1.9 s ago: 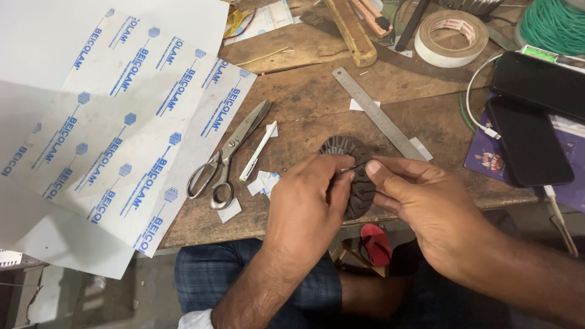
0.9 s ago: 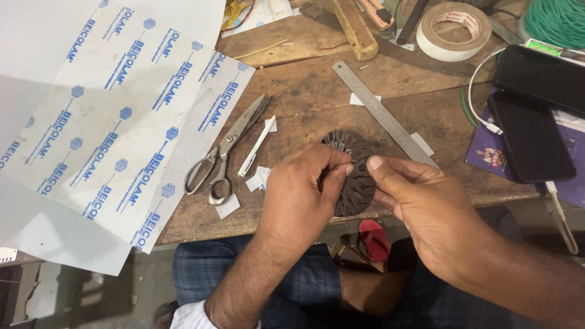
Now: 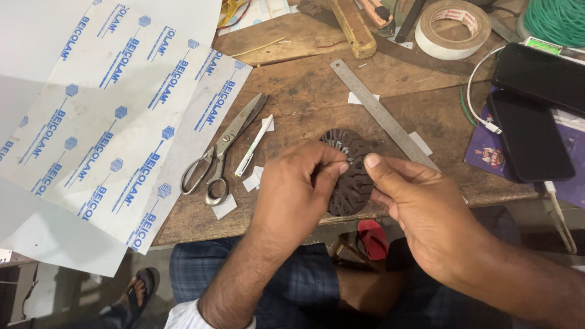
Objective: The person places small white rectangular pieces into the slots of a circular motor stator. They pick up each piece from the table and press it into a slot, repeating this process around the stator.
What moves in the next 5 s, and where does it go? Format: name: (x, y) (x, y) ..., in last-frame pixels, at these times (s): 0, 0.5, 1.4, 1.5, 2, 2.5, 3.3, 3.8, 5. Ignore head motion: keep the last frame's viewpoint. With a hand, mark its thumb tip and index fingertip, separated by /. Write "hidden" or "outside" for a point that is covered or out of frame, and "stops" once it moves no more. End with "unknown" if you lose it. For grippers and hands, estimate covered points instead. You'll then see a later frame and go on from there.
dark round slotted motor stator: (346, 173) (342, 173) (334, 183) (336, 182) (341, 177) (339, 173) (343, 174) stops
small white insulation paper piece: hidden hidden (311, 195) (328, 174) (330, 162) (333, 164) (338, 165) (344, 163) (347, 163)
left hand: (343, 165)/(338, 162) (276, 170)/(279, 156) (304, 201)/(303, 185) (323, 183)/(321, 149) (332, 174)/(330, 148) (336, 170)/(332, 156) (338, 172)/(334, 157) (333, 167)/(329, 162) (341, 165)/(338, 159)
right hand: (374, 161)/(357, 168) (372, 158)/(355, 169) (363, 164)/(358, 165) (363, 163)/(354, 163) (371, 151)/(370, 157) (367, 156)/(365, 162) (368, 156)/(368, 165) (373, 161)/(357, 169) (377, 159)/(366, 166)

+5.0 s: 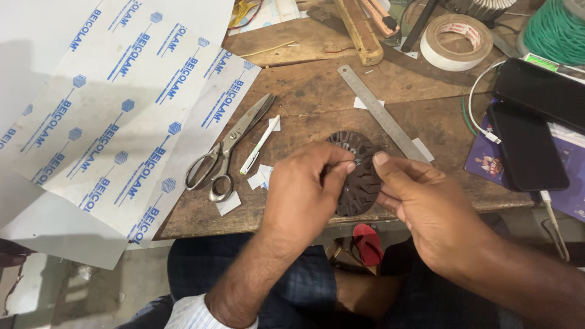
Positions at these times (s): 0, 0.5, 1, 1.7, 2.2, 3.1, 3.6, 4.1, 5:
dark round slotted motor stator: (352, 174) (349, 173) (346, 175) (341, 181) (350, 186) (346, 179) stops
small white insulation paper piece: hidden hidden hidden hidden (356, 163) (343, 171) (347, 173) (347, 170) (350, 166)
left hand: (349, 164)/(346, 158) (349, 165)/(343, 160) (260, 171)/(261, 161) (298, 233)/(301, 225) (350, 183)/(354, 135) (345, 173)/(343, 162) (351, 177)/(347, 166) (349, 178)/(343, 160) (341, 173)/(337, 165)
right hand: (383, 160)/(371, 167) (379, 162)/(367, 171) (381, 158)/(364, 168) (355, 176)/(361, 161) (366, 164)/(362, 165) (371, 161)/(367, 171) (371, 161)/(365, 171) (373, 160)/(367, 173) (377, 163)/(363, 172)

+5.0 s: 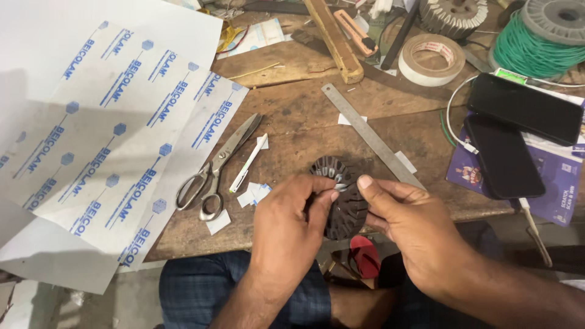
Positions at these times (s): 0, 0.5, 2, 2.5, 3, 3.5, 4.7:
small white insulation paper piece: hidden hidden hidden (283, 237) (335, 174) (341, 181) (332, 187)
left hand: (331, 193)/(327, 185) (337, 190)/(331, 184) (263, 210)/(264, 200) (280, 250)/(283, 235) (327, 182)/(326, 161) (340, 202)/(342, 161) (338, 190)/(334, 178)
right hand: (366, 182)/(353, 190) (365, 181)/(353, 192) (373, 177)/(356, 191) (346, 186)/(357, 183) (354, 186)/(349, 189) (354, 178)/(350, 183) (363, 180)/(357, 185)

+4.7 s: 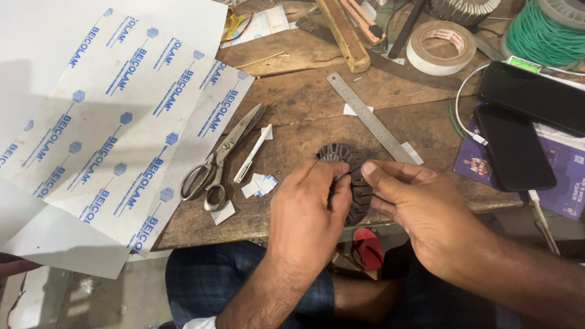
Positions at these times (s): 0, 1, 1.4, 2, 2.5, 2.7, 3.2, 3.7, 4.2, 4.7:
small white insulation paper piece: (339, 177) (351, 173) (353, 174) (351, 174) hidden hidden hidden hidden hidden hidden
small white insulation paper piece: hidden hidden hidden hidden hidden hidden (298, 218) (344, 174) (339, 173) (340, 176)
left hand: (345, 180)/(342, 168) (346, 177)/(340, 173) (347, 176)/(341, 173) (346, 177)/(340, 174) (302, 173)/(306, 163) (259, 188)/(258, 172) (312, 233)/(303, 216) (340, 184)/(344, 157) (341, 185)/(337, 162) (345, 183)/(342, 169)
right hand: (371, 170)/(364, 175) (376, 170)/(359, 180) (378, 170)/(362, 182) (379, 174)/(363, 180) (376, 169)/(363, 183) (379, 165)/(365, 177) (356, 181)/(364, 173) (360, 177)/(356, 173) (369, 172)/(366, 171) (371, 170)/(362, 176)

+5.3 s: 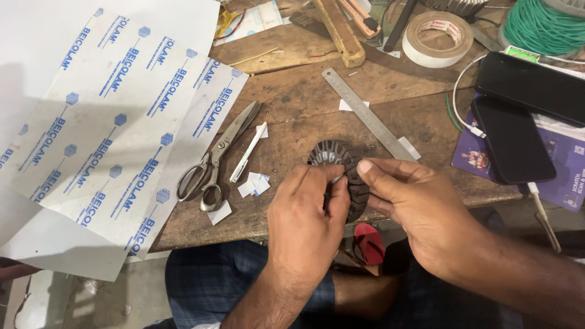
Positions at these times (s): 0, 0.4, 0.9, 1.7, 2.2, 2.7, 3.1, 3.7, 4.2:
small white insulation paper piece: (335, 179) (337, 173) (340, 171) (344, 173) (344, 170) hidden hidden hidden hidden
small white insulation paper piece: hidden hidden hidden hidden hidden hidden (289, 219) (349, 161) (328, 172)
left hand: (341, 181)/(336, 169) (338, 183)/(334, 163) (335, 181)/(329, 167) (338, 176)/(333, 172) (337, 173)/(334, 169) (265, 204)/(258, 186) (299, 234)/(293, 214) (345, 175)/(349, 144) (331, 184)/(327, 160)

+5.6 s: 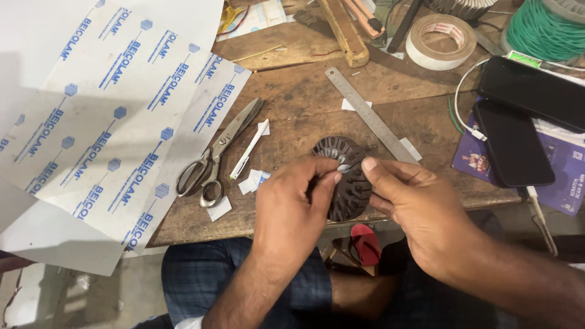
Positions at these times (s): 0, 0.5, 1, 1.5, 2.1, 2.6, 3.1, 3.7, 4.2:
dark round slotted motor stator: (343, 179) (345, 177) (342, 178) (339, 179) (338, 175) (337, 178) (331, 177) (337, 171) (338, 170)
small white insulation paper piece: hidden hidden hidden (259, 182) (276, 189) (288, 197) (301, 179) (343, 154) (333, 159)
left hand: (336, 174)/(330, 165) (342, 170)/(336, 165) (342, 170)/(336, 167) (247, 191)/(242, 170) (284, 221)/(270, 192) (306, 237)/(285, 202) (294, 187)/(291, 186) (343, 169)/(341, 140) (333, 169)/(331, 153)
right hand: (371, 164)/(358, 171) (375, 164)/(360, 173) (371, 165)/(361, 176) (371, 163)/(358, 172) (355, 172)/(364, 169) (358, 163)/(357, 166) (366, 154)/(359, 161) (368, 152)/(360, 156) (365, 157)/(353, 162)

